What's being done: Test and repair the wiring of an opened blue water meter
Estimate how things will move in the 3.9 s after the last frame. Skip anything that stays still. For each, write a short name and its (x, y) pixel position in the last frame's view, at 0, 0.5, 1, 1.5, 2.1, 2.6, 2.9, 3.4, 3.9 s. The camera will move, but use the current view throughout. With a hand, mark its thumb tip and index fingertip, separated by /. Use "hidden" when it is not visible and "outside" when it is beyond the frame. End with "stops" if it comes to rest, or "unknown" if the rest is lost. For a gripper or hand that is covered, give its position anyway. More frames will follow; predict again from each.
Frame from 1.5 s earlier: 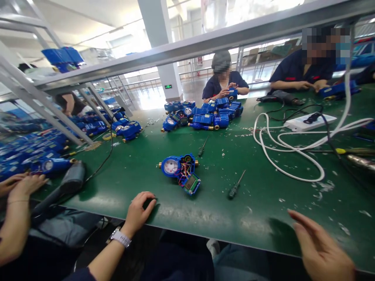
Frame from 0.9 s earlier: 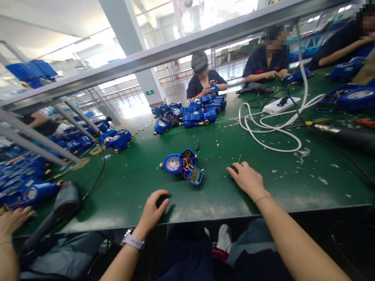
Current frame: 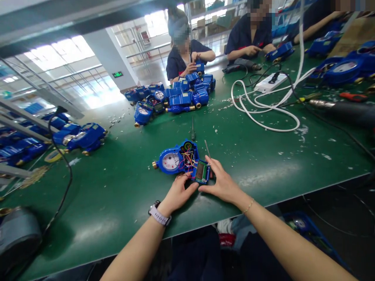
blue water meter body: (178, 159) (178, 161) (179, 171) stops
wired LCD circuit board module: (202, 173) (202, 180) (209, 196) (207, 202) (201, 203) (199, 204) (199, 204) (197, 206) (196, 206)
green-handled screwdriver: (210, 164) (218, 188) (218, 188) (218, 188) (218, 188) (228, 219) (226, 219) (220, 219) (218, 217)
left hand: (197, 183)/(198, 175) (201, 190)/(200, 174) (206, 207)/(211, 206) (207, 226)/(204, 184) (207, 229)/(207, 190) (203, 232)/(206, 190) (200, 234)/(206, 188) (199, 240)/(204, 186) (197, 237)/(204, 194)
right hand: (200, 187)/(204, 157) (202, 190)/(205, 171) (214, 211)/(211, 187) (212, 217)/(208, 191) (227, 202)/(223, 183) (246, 238)/(227, 229) (241, 238)/(222, 231) (238, 239)/(217, 231) (242, 240)/(215, 232)

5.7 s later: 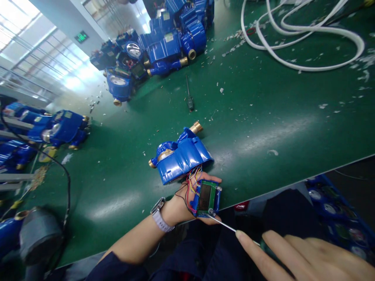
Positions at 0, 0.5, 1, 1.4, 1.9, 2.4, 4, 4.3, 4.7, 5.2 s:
green-handled screwdriver: hidden (248, 235) (245, 233) (242, 230) (241, 228) (245, 226) (241, 231) (239, 229) stops
left hand: (220, 230)/(217, 181) (219, 231)/(216, 180) (220, 230)/(216, 180) (223, 229)/(218, 181) (218, 231)/(216, 180) (217, 227)/(215, 174) (216, 233)/(214, 181) stops

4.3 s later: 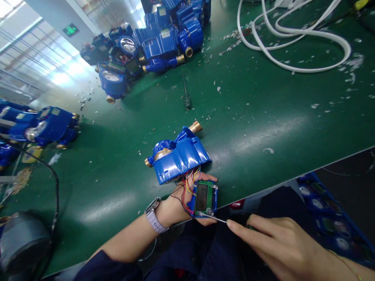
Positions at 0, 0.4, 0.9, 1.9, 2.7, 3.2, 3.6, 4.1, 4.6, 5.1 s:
left hand: (214, 232)/(213, 179) (214, 232)/(213, 179) (216, 232)/(215, 179) (214, 225)/(212, 180) (218, 223)/(215, 181) (219, 241)/(216, 181) (222, 235)/(215, 181) (222, 241)/(216, 179) stops
right hand: (257, 235)/(227, 225) (248, 232)/(223, 223) (255, 235)/(211, 219) (231, 228)/(197, 214) (230, 228)/(198, 211) (219, 227)/(199, 211) (218, 219)/(198, 201) (269, 240)/(218, 217) (262, 238)/(211, 216) (259, 232)/(215, 216)

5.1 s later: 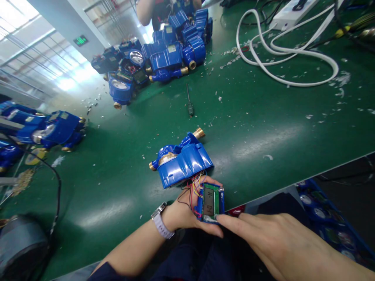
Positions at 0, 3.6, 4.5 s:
right hand: (260, 236)/(218, 220) (260, 242)/(227, 234) (243, 233)/(199, 217)

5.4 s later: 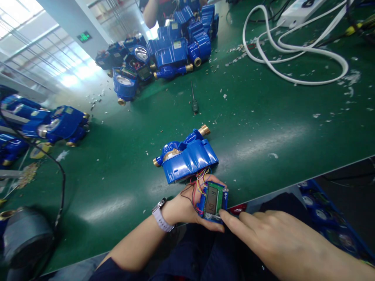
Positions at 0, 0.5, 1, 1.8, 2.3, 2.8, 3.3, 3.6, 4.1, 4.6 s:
green-handled screwdriver: hidden hidden hidden (241, 227) (242, 225) hidden hidden hidden (253, 218) (252, 233)
left hand: (225, 236)/(223, 187) (223, 238)/(222, 188) (220, 223)/(220, 187) (225, 240)/(223, 188) (224, 238)/(222, 187) (223, 238)/(222, 187) (222, 240)/(220, 184) (222, 238)/(222, 184) (223, 237)/(221, 184) (219, 240)/(219, 181)
right hand: (260, 234)/(221, 215) (250, 230)/(212, 211) (243, 228)/(204, 211) (249, 226)/(225, 228) (259, 229)/(224, 215) (237, 221)/(202, 209) (222, 222)/(198, 210) (218, 215)/(200, 202) (250, 210)/(240, 215) (275, 239)/(236, 227)

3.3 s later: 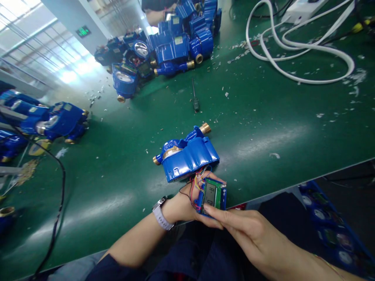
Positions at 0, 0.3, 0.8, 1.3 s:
green-handled screwdriver: hidden hidden (254, 219) (253, 234)
right hand: (223, 223)/(198, 210) (218, 215)/(200, 202) (251, 211)/(241, 216) (276, 240)/(237, 227)

